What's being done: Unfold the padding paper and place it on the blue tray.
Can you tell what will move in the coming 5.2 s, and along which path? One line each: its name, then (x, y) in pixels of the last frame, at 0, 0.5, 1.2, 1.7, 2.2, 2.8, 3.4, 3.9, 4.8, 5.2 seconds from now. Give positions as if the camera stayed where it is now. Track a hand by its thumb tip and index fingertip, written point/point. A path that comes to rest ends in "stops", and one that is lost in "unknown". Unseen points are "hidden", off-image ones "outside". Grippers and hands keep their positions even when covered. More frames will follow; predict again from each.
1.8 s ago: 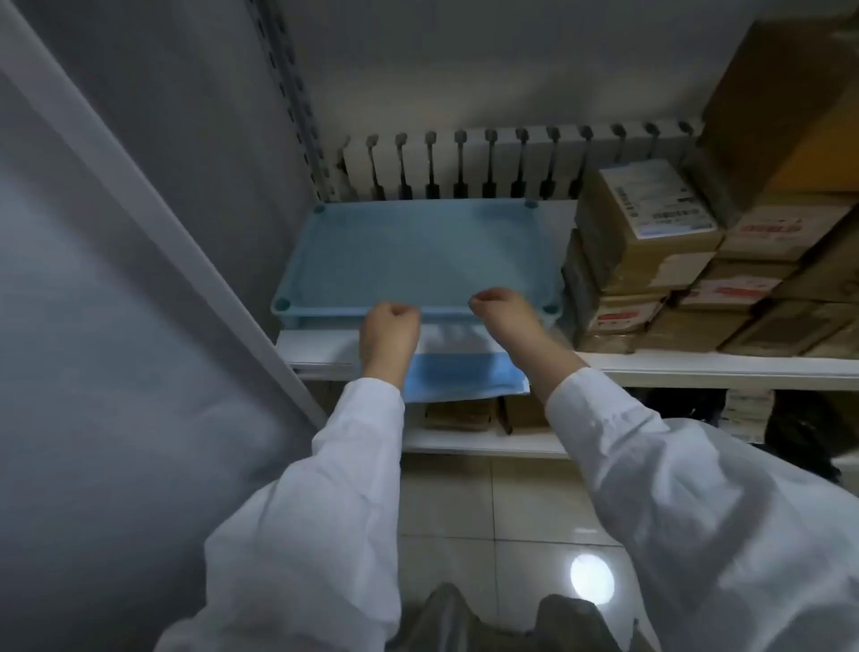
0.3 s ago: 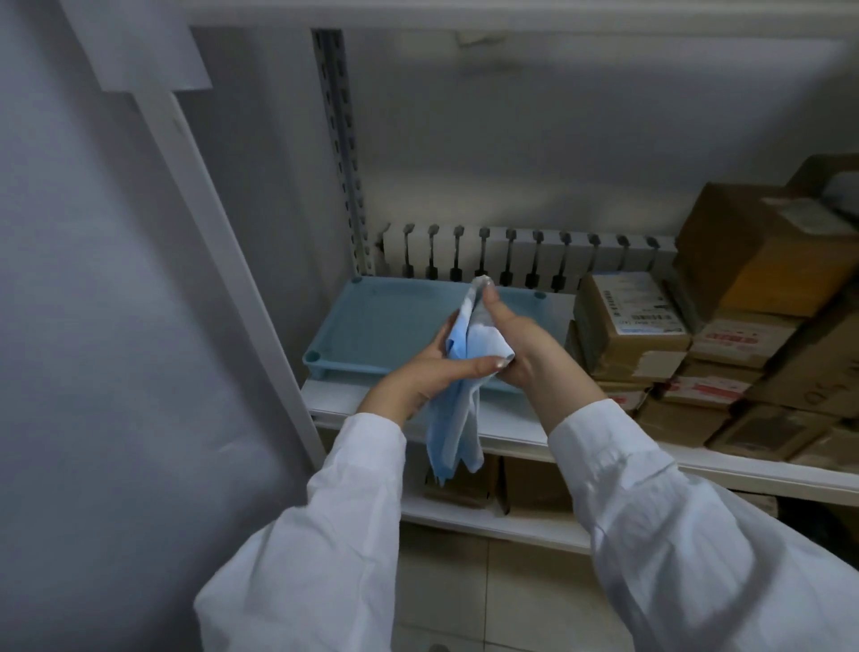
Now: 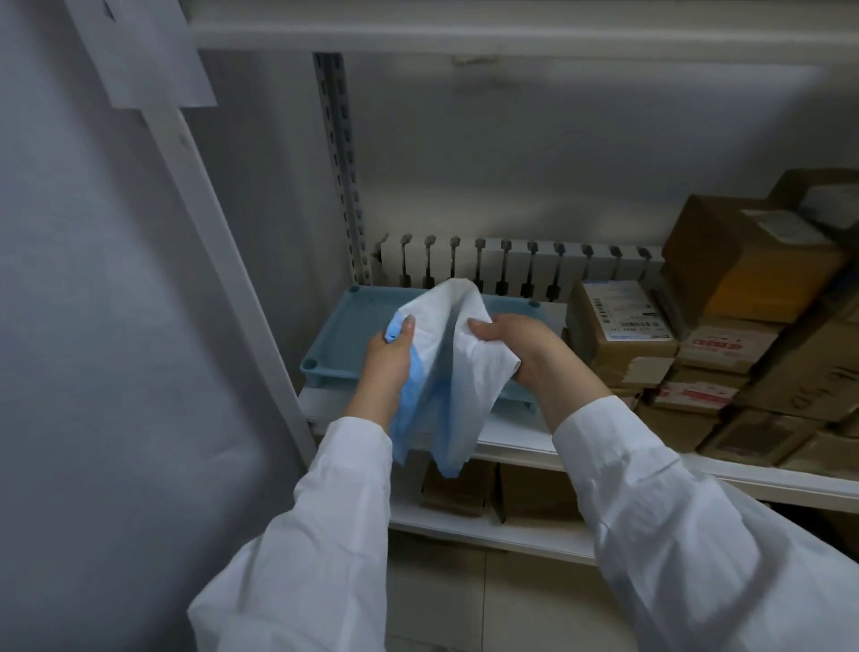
white padding paper with blue border: (447, 366) (434, 391) (466, 374) (483, 358) (494, 351) (459, 219) (448, 313) (437, 321) (434, 334) (434, 339)
left hand: (410, 313)/(396, 327) (377, 312)/(365, 324) (461, 333)/(475, 316) (450, 312)/(462, 308) (430, 311)/(427, 320) (405, 227)/(401, 205) (394, 342)/(401, 333) (370, 344)/(371, 318) (396, 378)/(414, 374) (413, 393)/(409, 381)
right hand: (464, 322)/(476, 330) (502, 371)/(509, 358) (479, 273)/(472, 279) (494, 334)/(477, 311) (529, 282)/(538, 294) (523, 220)/(500, 198) (511, 336)/(506, 328) (496, 353)/(489, 335) (487, 392)/(475, 390) (471, 411)/(473, 394)

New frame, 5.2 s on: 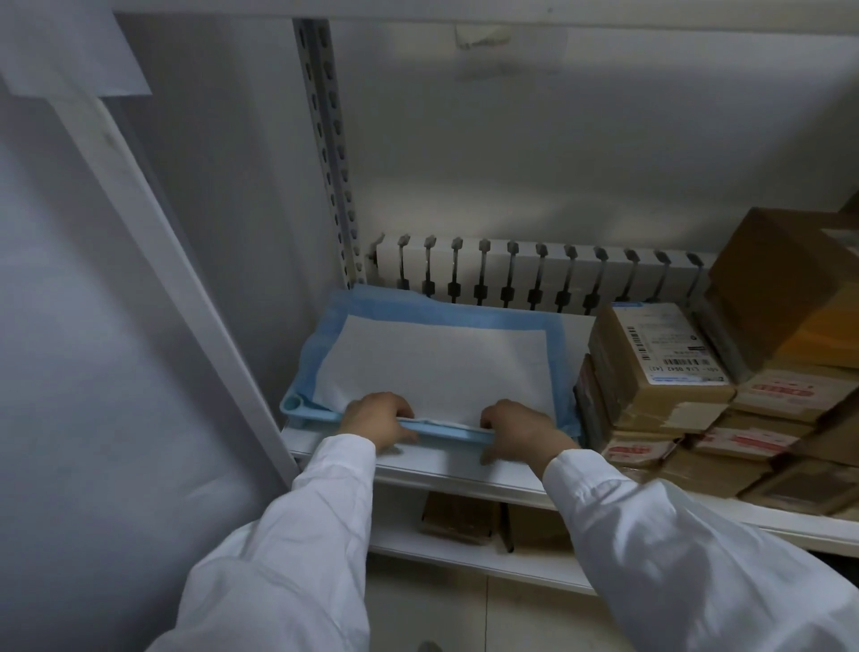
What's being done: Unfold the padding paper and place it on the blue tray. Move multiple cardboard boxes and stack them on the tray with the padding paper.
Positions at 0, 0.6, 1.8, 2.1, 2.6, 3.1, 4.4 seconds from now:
white padding paper with blue border: (438, 364) (440, 366) (421, 374) stops
small cardboard box with purple-printed tape: (660, 366) (660, 366) (660, 366) (660, 366) (645, 351) (629, 360) (522, 311)
small cardboard box with red-printed tape and shipping label: (631, 446) (631, 446) (631, 446) (631, 446) (631, 446) (631, 446) (627, 382)
left hand: (414, 428)/(409, 411) (373, 407)/(376, 408) (461, 389)/(461, 360) (554, 354)/(560, 343) (628, 356)/(625, 375) (619, 343)/(623, 359) (503, 329)/(532, 325)
right hand: (480, 451)/(483, 428) (481, 414)/(481, 419) (497, 388)/(500, 359) (580, 336)/(577, 311) (640, 345)/(679, 302) (666, 312)/(660, 303) (599, 360)/(646, 349)

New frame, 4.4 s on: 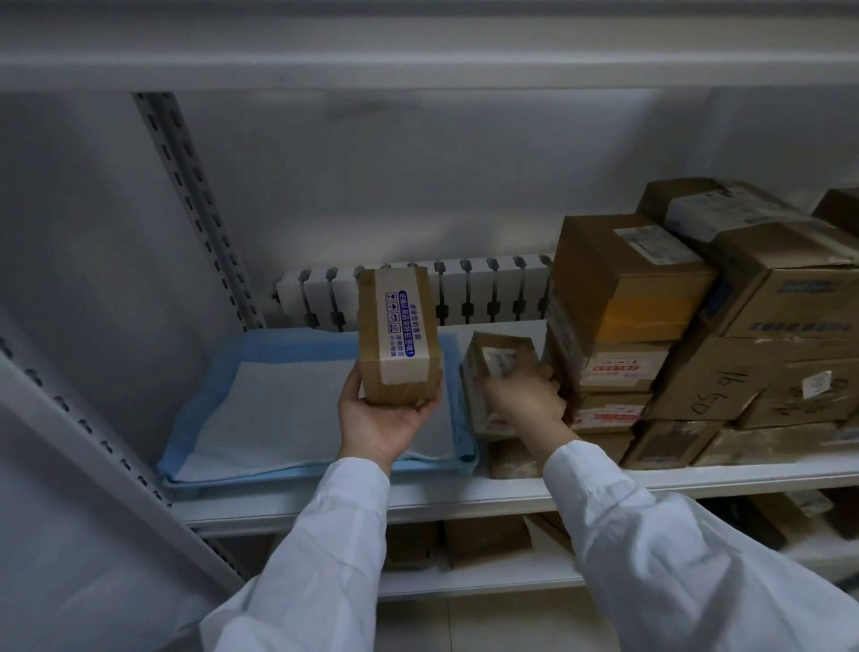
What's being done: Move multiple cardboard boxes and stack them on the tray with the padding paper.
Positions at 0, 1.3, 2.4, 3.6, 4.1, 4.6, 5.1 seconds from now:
small cardboard box with purple-printed tape: (397, 333) (286, 355) (250, 367) (243, 372) (236, 383) (260, 393) (260, 393)
small cardboard box with red-printed tape and shipping label: (499, 383) (345, 351) (304, 326) (281, 333) (262, 331) (246, 328) (238, 333)
left hand: (375, 355)/(407, 346) (250, 374)/(282, 366) (231, 383)/(255, 373) (241, 372)/(241, 409) (224, 368)/(229, 395) (182, 329)/(213, 347) (205, 328)/(212, 342)
right hand: (476, 367)/(518, 349) (356, 346)/(351, 349) (303, 312)/(327, 311) (272, 315)/(306, 313) (232, 325)/(267, 315) (235, 327)/(254, 303) (253, 336)/(278, 317)

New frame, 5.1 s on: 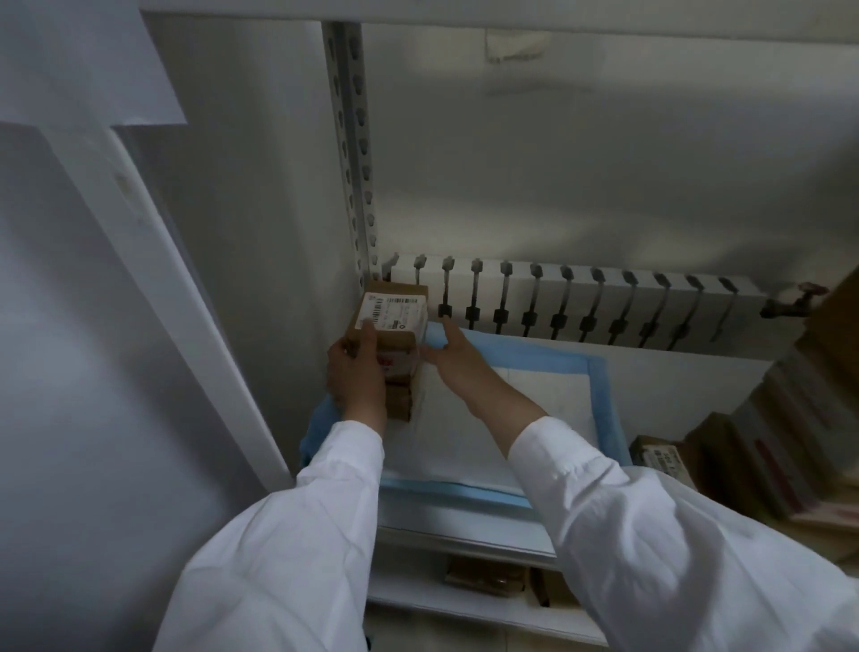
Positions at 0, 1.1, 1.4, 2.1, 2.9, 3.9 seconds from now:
small worn cardboard box with barcode label: (663, 461) (672, 494) (663, 487) (655, 454) (702, 348) (731, 330)
orange-brown cardboard box: (858, 331) (858, 331) (858, 331) (858, 331) outside (832, 333)
left hand: (365, 318)/(359, 331) (679, 441)/(694, 455) (716, 452)/(703, 471) (689, 463)/(635, 458) (735, 382)/(750, 362) (740, 363)/(753, 351)
right hand: (417, 336)/(435, 316) (683, 415)/(672, 440) (687, 439)/(667, 464) (686, 426)/(663, 445) outside outside

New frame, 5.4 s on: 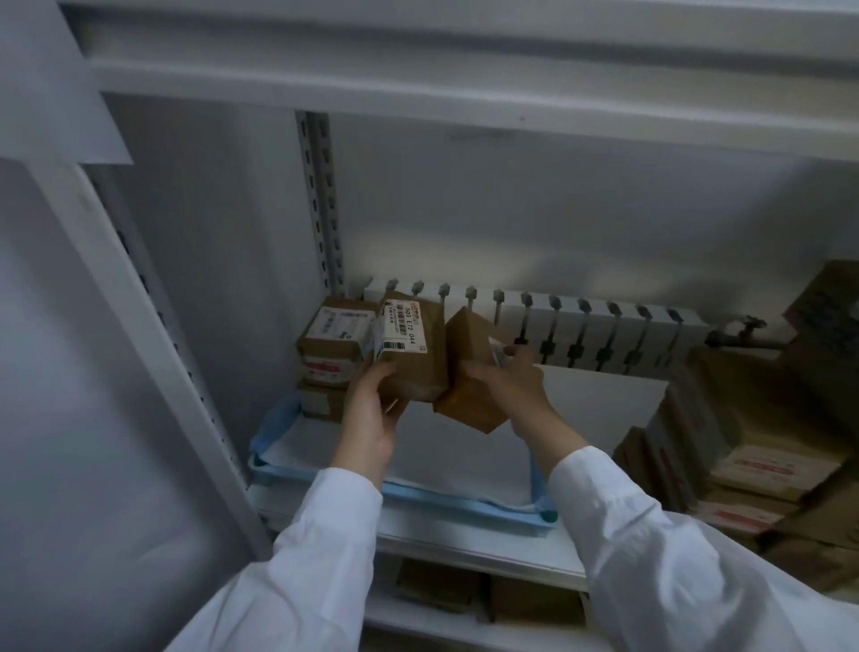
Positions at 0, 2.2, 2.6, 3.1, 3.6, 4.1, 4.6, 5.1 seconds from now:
small worn cardboard box with barcode label: (409, 347) hidden (344, 311) (346, 302) (333, 309) stops
orange-brown cardboard box: (476, 371) (394, 389) (394, 389) (409, 402) stops
cardboard box with red-printed tape and handwriting: (752, 419) (752, 419) (752, 419) (752, 419) (752, 419) (714, 413) (667, 374) (616, 389)
plain cardboard box with red-printed tape: (718, 495) (718, 495) (718, 495) (718, 495) (718, 495) (718, 495) (718, 495) (693, 461)
right hand: (447, 360)/(497, 344) (386, 395)/(414, 368) (385, 395)/(414, 369) (426, 352)/(434, 351) (617, 334)/(608, 331) (729, 377)/(765, 358) (789, 370)/(784, 344) (677, 449)/(739, 424)

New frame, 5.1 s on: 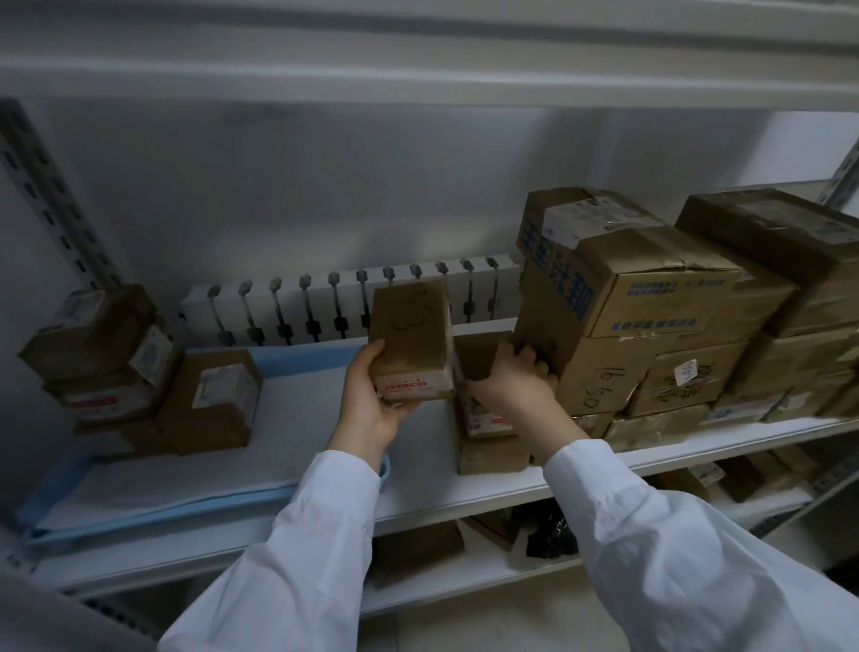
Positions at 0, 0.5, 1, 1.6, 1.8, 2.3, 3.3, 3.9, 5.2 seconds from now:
cardboard box with red-printed tape and handwriting: (411, 340) (385, 341) (323, 341) (210, 382) (190, 388) (209, 376) (192, 388) (186, 387) (171, 383)
plain cardboard box with red-printed tape: (486, 383) (468, 350) (403, 333) (300, 361) (281, 366) (282, 311) (164, 310) (157, 309) (156, 311)
left hand: (389, 342)/(393, 341) (364, 353)/(367, 344) (297, 364)/(294, 343) (175, 408)/(181, 391) (162, 408)/(167, 397) (168, 371)/(173, 377) (116, 351)/(139, 378) (144, 351)/(156, 370) (230, 372)/(241, 367)
right hand: (455, 378)/(504, 343) (445, 365)/(487, 314) (377, 352)/(422, 309) (304, 360)/(312, 347) (291, 359)/(295, 365) (295, 310)/(298, 321) (176, 286)/(183, 319) (176, 286)/(208, 313) (312, 317)/(299, 338)

